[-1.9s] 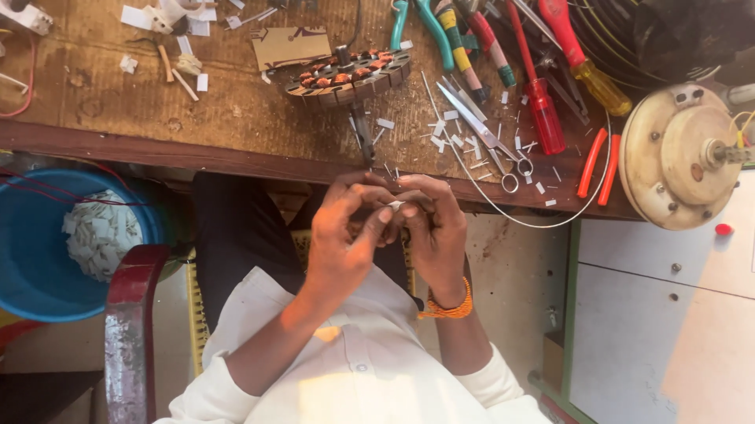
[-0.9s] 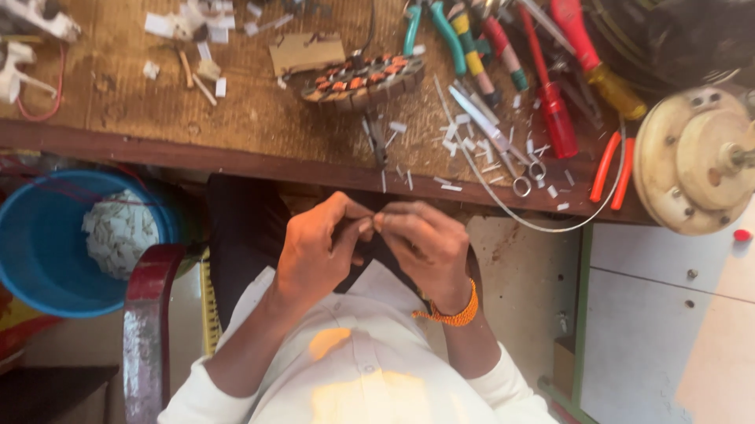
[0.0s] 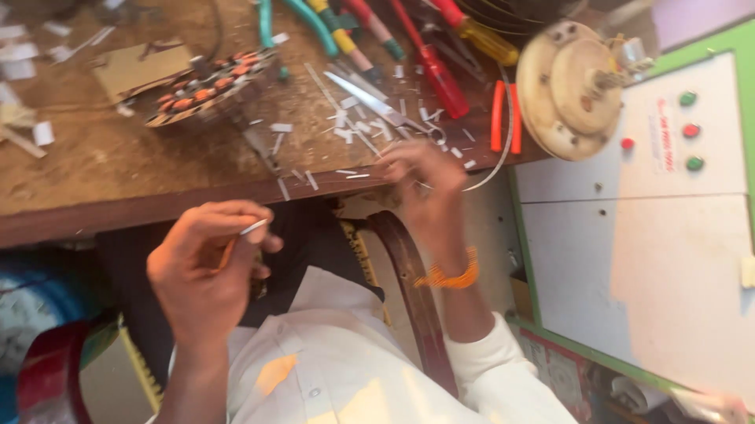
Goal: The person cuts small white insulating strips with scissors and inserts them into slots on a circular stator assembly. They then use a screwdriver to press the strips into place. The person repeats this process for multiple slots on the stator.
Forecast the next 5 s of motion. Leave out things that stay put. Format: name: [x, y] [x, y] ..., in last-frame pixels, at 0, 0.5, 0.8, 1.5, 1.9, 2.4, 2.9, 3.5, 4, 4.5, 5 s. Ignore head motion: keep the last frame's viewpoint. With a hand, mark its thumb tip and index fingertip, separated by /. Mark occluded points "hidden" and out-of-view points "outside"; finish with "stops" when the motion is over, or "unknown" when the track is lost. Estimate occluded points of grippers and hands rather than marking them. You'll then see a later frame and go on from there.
small white insulating strip: [254, 226] [218, 205] [229, 204] [345, 195] [344, 194] [342, 196] [342, 213] [299, 239] [312, 237] [322, 275] [322, 254]
steel scissors: [392, 115] [401, 111] [427, 124] [365, 229] [364, 226] [364, 227] [445, 147] [410, 109] stops
left hand: [259, 220]/[253, 217] [213, 213]/[212, 194] [218, 209]/[224, 202] [340, 193]/[342, 196] [339, 191]/[342, 196] [335, 192]/[339, 200] [328, 207]/[340, 203] [288, 242]/[287, 232] [308, 258]/[304, 232] [319, 281]/[315, 270] [307, 267]/[297, 250]
right hand: [388, 165]/[384, 161] [434, 145]/[433, 114] [457, 162]/[450, 141] [371, 314]/[347, 254] [373, 310]/[350, 255] [369, 304]/[358, 261] [431, 207]/[451, 164] [341, 222]/[330, 199] [319, 233]/[320, 233] [328, 267]/[330, 268] [329, 248]/[328, 245]

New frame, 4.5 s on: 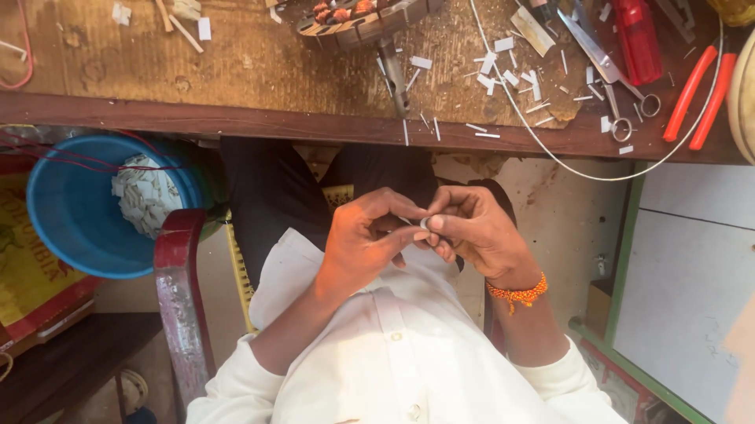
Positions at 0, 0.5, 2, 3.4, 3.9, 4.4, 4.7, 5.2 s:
small white insulating strip: [425, 224] [438, 203] [376, 1] outside outside outside outside hidden
circular stator with copper coils and shaft: [368, 14] [368, 14] outside outside outside outside outside outside
left hand: [422, 229]/[420, 217] [424, 213]/[420, 191] outside outside outside [352, 3]/outside [357, 7]/outside outside
right hand: [432, 217]/[433, 219] [443, 197]/[441, 193] outside outside outside outside outside outside

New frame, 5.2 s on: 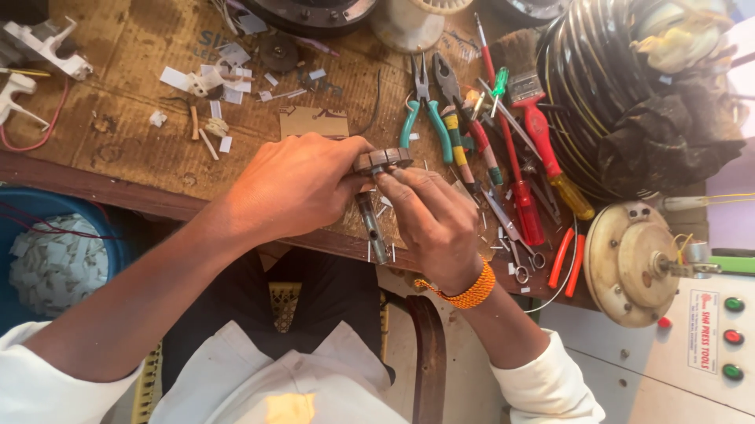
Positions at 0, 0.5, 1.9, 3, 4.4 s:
circular stator with copper coils and shaft: [377, 161] [364, 163] [355, 213] [360, 230] [353, 151]
left hand: [365, 181]/[360, 166] [356, 191]/[359, 172] [362, 219]/[338, 191] [372, 257]/[351, 236] [330, 157]/[341, 147]
right hand: [396, 189]/[384, 170] [379, 192]/[376, 181] [358, 227]/[371, 193] [371, 248]/[384, 232] [533, 237]/[536, 229]

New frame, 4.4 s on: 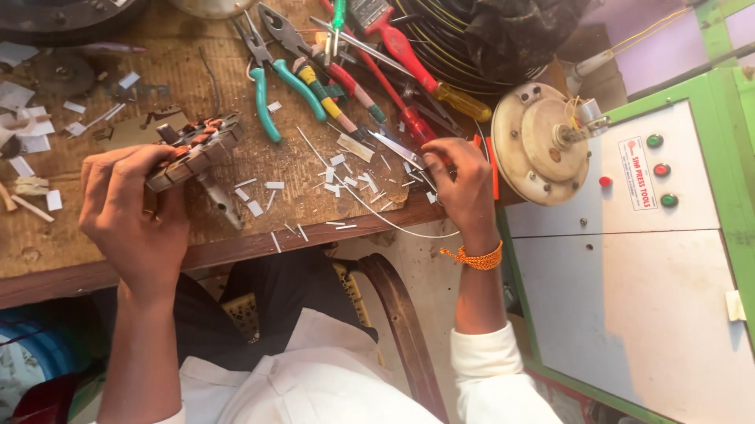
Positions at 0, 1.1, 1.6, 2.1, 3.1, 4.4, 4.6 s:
circular stator with copper coils and shaft: [192, 153] [168, 165] [164, 163] [162, 166] [157, 181] [157, 143] [159, 144]
green-handled screwdriver: [337, 22] outside [325, 160] [266, 178] [240, 205] [253, 138] [240, 142]
left hand: [174, 170]/[169, 156] [191, 188]/[162, 139] [189, 184]/[145, 151] [181, 184]/[145, 154] [187, 187]/[152, 158] [190, 187]/[129, 97] [187, 184]/[150, 104]
right hand: [430, 155]/[430, 146] [320, 4]/outside [324, 157]/[366, 98] [255, 180]/[306, 129] [212, 205]/[213, 194] [247, 146]/[255, 119] [232, 150]/[239, 124]

